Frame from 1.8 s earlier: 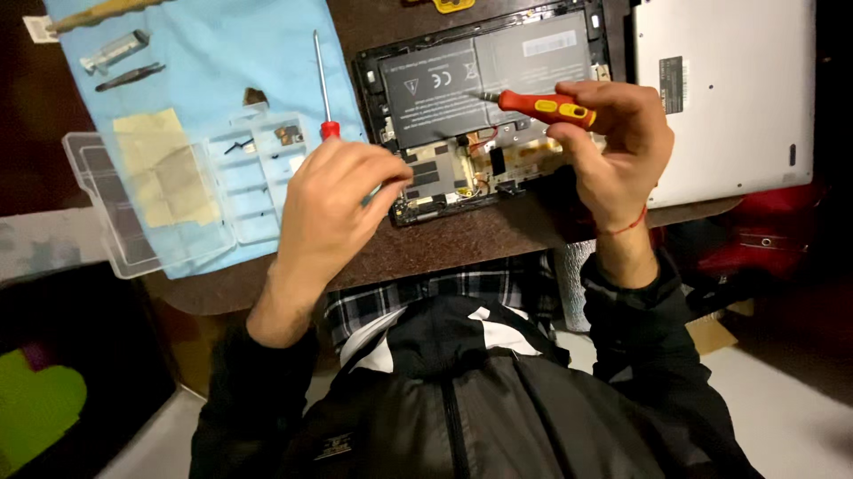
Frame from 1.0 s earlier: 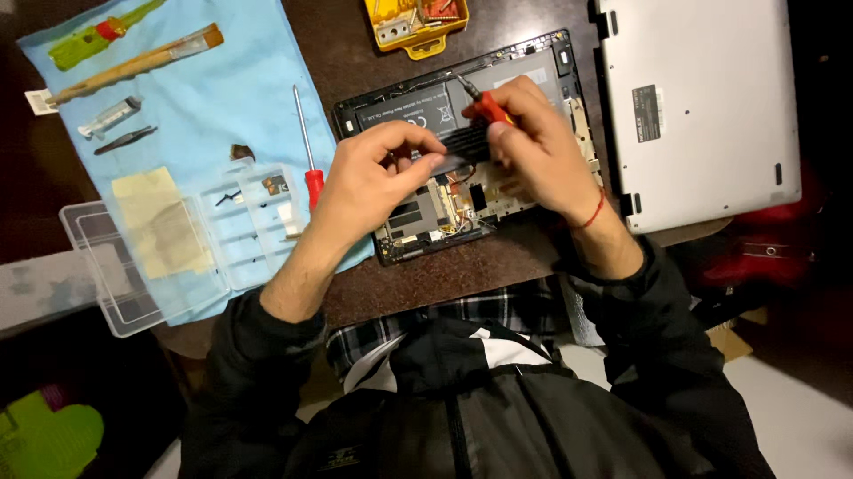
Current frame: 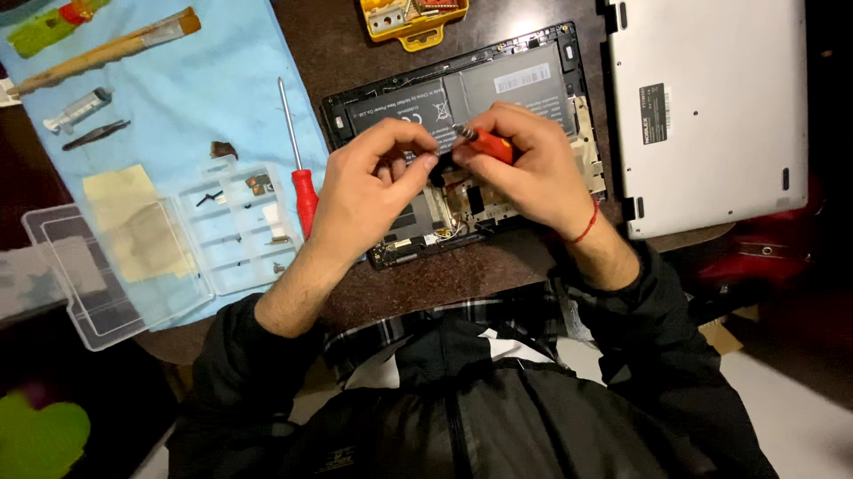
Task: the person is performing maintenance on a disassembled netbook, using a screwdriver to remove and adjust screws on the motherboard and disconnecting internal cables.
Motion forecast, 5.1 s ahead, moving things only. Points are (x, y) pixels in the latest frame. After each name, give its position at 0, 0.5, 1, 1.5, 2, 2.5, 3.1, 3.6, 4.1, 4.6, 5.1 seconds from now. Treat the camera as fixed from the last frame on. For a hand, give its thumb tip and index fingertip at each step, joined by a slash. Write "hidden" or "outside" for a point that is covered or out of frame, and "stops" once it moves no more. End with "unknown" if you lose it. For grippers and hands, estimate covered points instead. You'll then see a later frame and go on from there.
red and yellow screwdriver: (489, 145) (485, 88) (475, 103) (462, 125) stops
left hand: (427, 158)/(433, 144) (435, 171)/(445, 166) (436, 170)/(440, 168) (414, 153)/(430, 150) (402, 139)/(414, 136) (436, 169)/(430, 158) (408, 190)/(439, 182) (424, 187)/(440, 183) (425, 179)/(431, 181) (422, 178)/(414, 191) (425, 168)/(434, 180)
right hand: (457, 157)/(460, 147) (495, 114)/(490, 100) (478, 134)/(458, 125) (464, 127)/(456, 108) (452, 146)/(453, 109) (445, 171)/(452, 162) (484, 135)/(485, 139) (482, 136)/(485, 137) (481, 136)/(484, 139) (464, 155)/(471, 155) (464, 157)/(471, 155)

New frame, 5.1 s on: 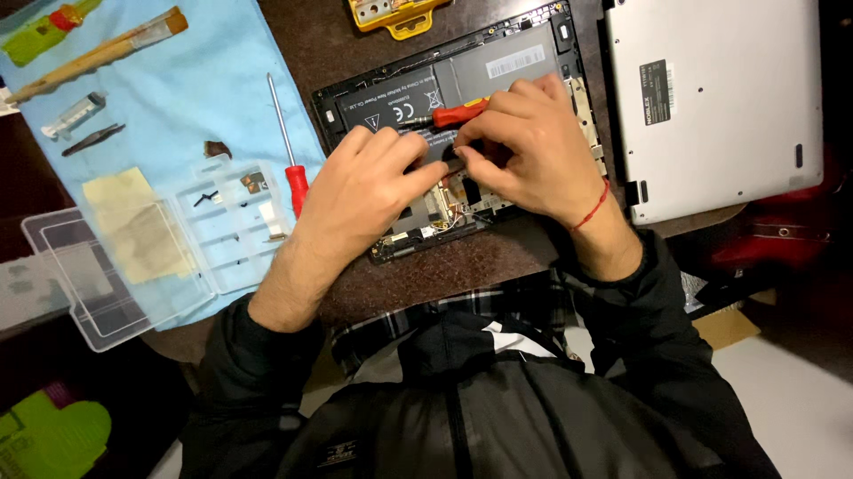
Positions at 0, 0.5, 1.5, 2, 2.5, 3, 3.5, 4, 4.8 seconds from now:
left hand: (418, 159)/(429, 170) (425, 162)/(423, 178) (404, 154)/(403, 179) (413, 155)/(412, 179) (422, 169)/(405, 179) (410, 185)/(406, 186) (410, 159)/(405, 184) (420, 189)/(402, 192) (419, 187)/(394, 197)
right hand: (458, 146)/(466, 144) (459, 146)/(467, 144) (452, 163)/(459, 155) (453, 158)/(463, 154) (453, 160)/(461, 154) (451, 161)/(458, 157) (450, 161)/(461, 155) (446, 170)/(449, 158) (443, 153)/(455, 170)

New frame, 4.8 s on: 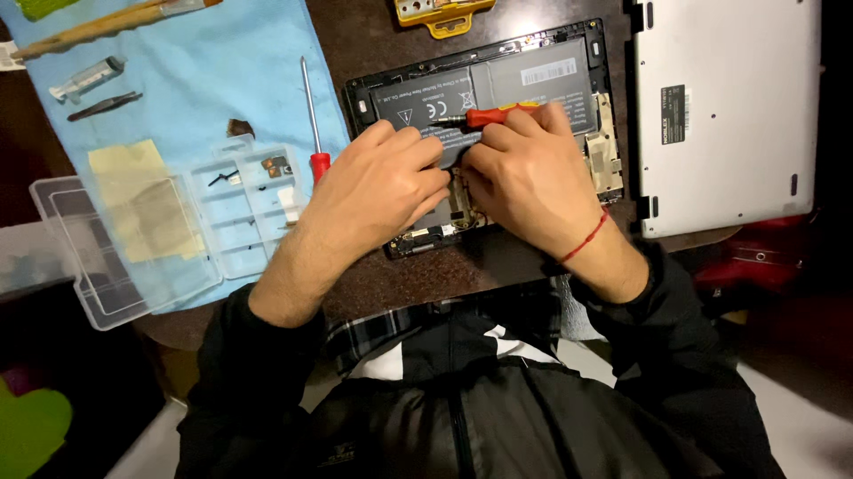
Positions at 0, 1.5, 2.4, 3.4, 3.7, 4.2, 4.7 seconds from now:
red and yellow screwdriver: (490, 117) (490, 117) (490, 117) (490, 117) (491, 113) (540, 102) (507, 123)
right hand: (473, 153)/(484, 171) (479, 153)/(480, 152) (483, 167)/(474, 175) (513, 155)/(496, 153) (496, 129)/(498, 97) (531, 114)/(542, 75) (510, 132)/(521, 51)

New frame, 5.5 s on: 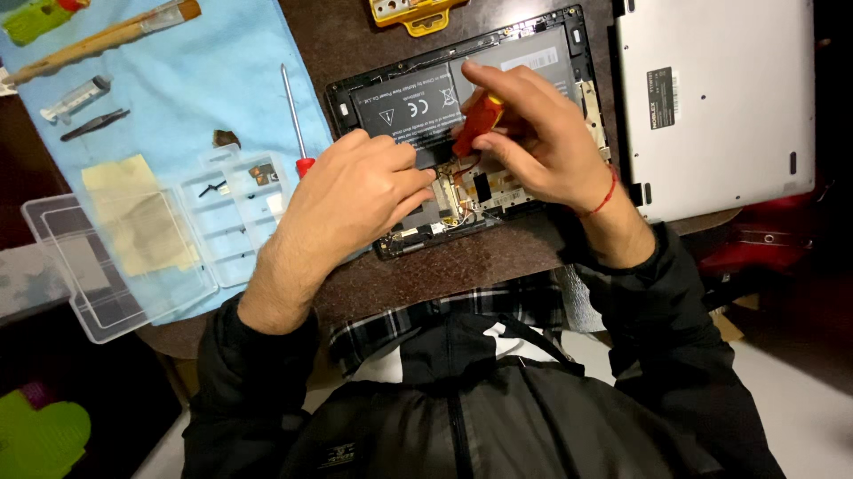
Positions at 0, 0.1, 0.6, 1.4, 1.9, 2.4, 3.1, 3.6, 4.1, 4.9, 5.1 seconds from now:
red and yellow screwdriver: (475, 126) (475, 128) (473, 130) (473, 129) (475, 129) (477, 128) (473, 128) (470, 143) (463, 152) (464, 153) (461, 158)
left hand: (430, 193)/(415, 191) (430, 194)/(419, 189) (431, 196)/(414, 192) (430, 195)/(415, 191) (430, 192)/(414, 192) (430, 194)/(413, 192) (431, 192)/(413, 192) (431, 193)/(407, 195) (423, 170)/(418, 173) (432, 181)/(415, 184) (431, 182)/(416, 182)
right hand: (475, 137)/(469, 68) (473, 140)/(468, 70) (472, 148)/(465, 75) (474, 144)/(469, 74) (478, 143)/(471, 73) (481, 140)/(476, 71) (473, 141)/(468, 71) (476, 146)/(466, 107) (462, 159)/(457, 122) (471, 159)/(450, 119) (469, 160)/(449, 130)

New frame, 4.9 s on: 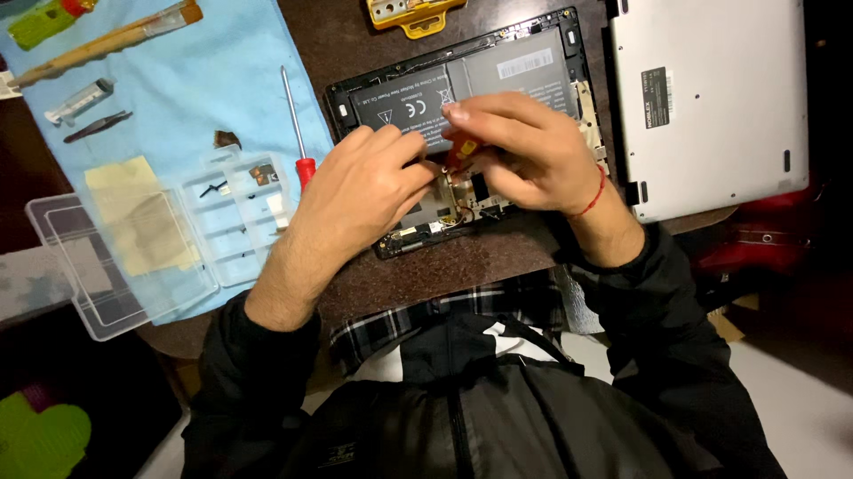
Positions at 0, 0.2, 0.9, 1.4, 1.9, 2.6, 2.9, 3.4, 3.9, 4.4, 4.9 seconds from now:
red and yellow screwdriver: (461, 150) (458, 156) (455, 163) (465, 155) (462, 153) (455, 169) (456, 167) (459, 170) (463, 149) (459, 152) (461, 155)
right hand: (469, 157)/(448, 118) (466, 159)/(447, 129) (454, 170)/(446, 149) (467, 159)/(459, 125) (464, 154)/(457, 122) (452, 168)/(446, 162) (451, 172)/(451, 157) (460, 176)/(449, 171) (474, 159)/(445, 157) (456, 166)/(453, 130) (455, 167)/(462, 146)

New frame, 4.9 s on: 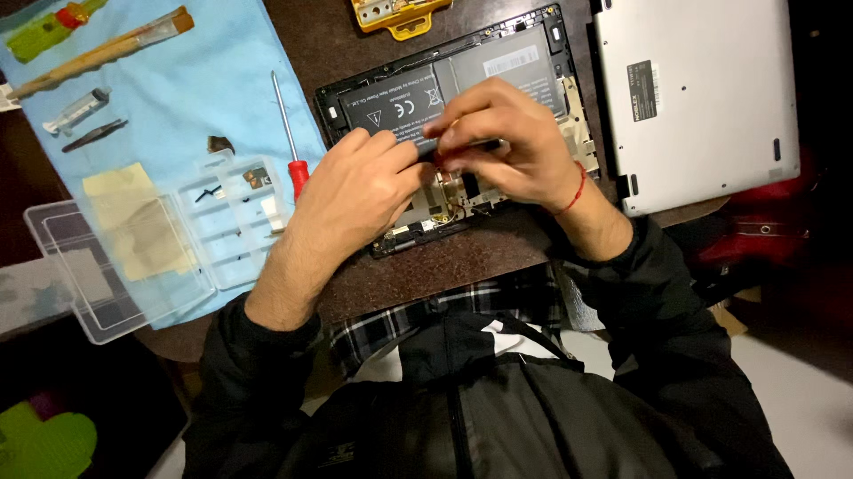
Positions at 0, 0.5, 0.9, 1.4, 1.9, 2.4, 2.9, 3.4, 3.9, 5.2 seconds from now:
red and yellow screwdriver: (445, 153) (439, 152) (442, 152) (442, 151) (440, 152) (438, 145) (442, 151) (451, 136) (447, 141) (431, 155)
right hand: (440, 165)/(445, 144) (448, 147)/(425, 136) (447, 155)/(438, 129) (454, 143)/(437, 136) (442, 172)/(435, 145) (449, 143)/(420, 125) (450, 145)/(435, 131) (456, 138)/(453, 107) (453, 144)/(448, 117) (441, 155)/(413, 137)

